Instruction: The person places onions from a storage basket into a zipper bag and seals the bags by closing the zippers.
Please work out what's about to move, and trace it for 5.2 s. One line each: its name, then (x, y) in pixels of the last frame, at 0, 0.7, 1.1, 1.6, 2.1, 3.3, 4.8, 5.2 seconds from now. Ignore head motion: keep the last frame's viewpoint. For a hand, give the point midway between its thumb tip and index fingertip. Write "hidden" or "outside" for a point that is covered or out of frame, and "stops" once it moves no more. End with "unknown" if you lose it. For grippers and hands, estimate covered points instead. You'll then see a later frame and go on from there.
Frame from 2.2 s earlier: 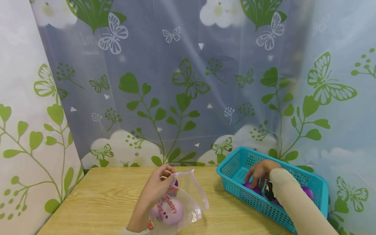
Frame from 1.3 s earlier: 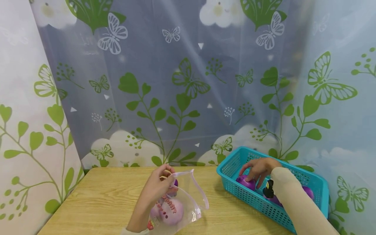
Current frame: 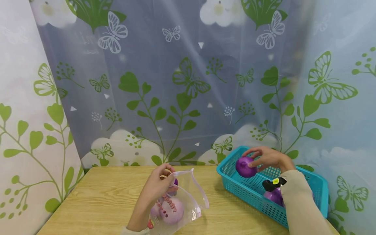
purple onion: (246, 166) (230, 169) (221, 171) (213, 175) (206, 180) (203, 186) (196, 192) (195, 191)
right hand: (242, 160) (228, 161) (219, 163) (213, 167) (205, 172) (202, 178) (195, 185) (195, 184)

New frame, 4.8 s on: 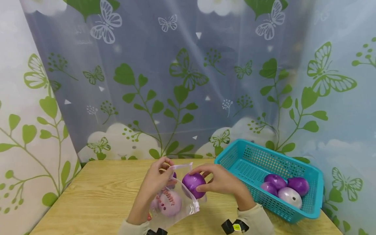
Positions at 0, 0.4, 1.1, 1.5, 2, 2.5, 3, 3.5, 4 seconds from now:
purple onion: (194, 185) (192, 185) (185, 192) stops
right hand: (193, 179) (193, 178) (198, 175) (200, 174) (220, 171) (244, 171) (257, 173) (264, 178) (263, 182)

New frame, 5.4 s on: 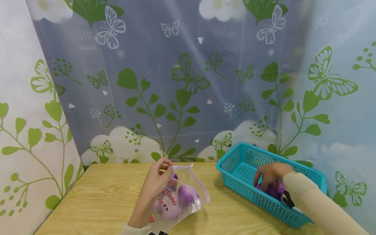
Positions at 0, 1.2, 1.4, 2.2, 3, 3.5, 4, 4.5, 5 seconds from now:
clear zipper bag: (177, 198) (177, 198) (176, 198) (177, 198) (176, 198) (174, 198) (169, 196) (164, 196) (163, 195)
purple onion: (267, 191) (260, 173) (256, 166) (228, 165) (202, 178) (191, 180) (186, 183) (180, 190) (173, 203)
left hand: (175, 165) (174, 166) (174, 165) (174, 165) (174, 165) (171, 163) (170, 161) (168, 160) (167, 159)
right hand: (254, 184) (251, 166) (247, 160) (223, 158) (199, 170) (191, 172) (188, 175) (186, 180) (184, 183)

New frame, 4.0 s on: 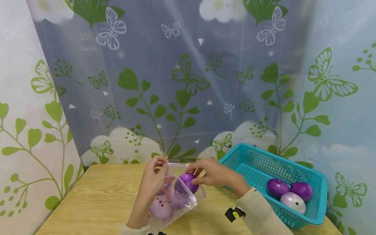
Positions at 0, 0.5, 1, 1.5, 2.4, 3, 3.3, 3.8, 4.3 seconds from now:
clear zipper bag: (169, 196) (164, 197) stops
purple onion: (187, 184) (180, 191) (174, 204) stops
left hand: (170, 162) (169, 160) (168, 160) (168, 160) (172, 164) (171, 171) (171, 170) stops
right hand: (188, 175) (186, 180) (184, 184) (184, 179) (190, 175) (188, 178) stops

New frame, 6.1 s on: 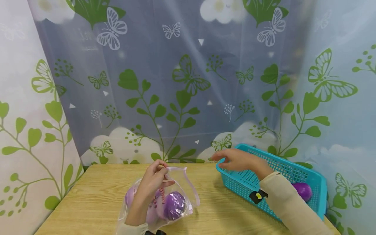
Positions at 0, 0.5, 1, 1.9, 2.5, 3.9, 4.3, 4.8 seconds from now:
white and purple onion: (292, 204) (292, 204) (292, 204) (292, 204) (292, 204) (291, 203) (290, 202) (282, 191)
right hand: (213, 160) (231, 157) (248, 161) (272, 178) (278, 191) (275, 196) (276, 197) (271, 179)

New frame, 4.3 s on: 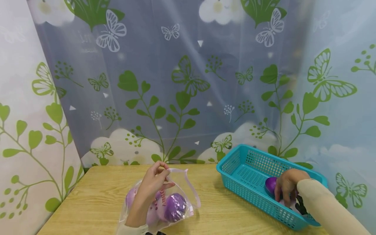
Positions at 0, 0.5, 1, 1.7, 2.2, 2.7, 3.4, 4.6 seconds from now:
white and purple onion: (290, 203) (282, 191) (271, 175) (240, 170) (224, 175) (212, 182) (206, 183) (198, 183)
right hand: (276, 198) (271, 180) (261, 166) (236, 163) (220, 168) (209, 174) (204, 176) (197, 177)

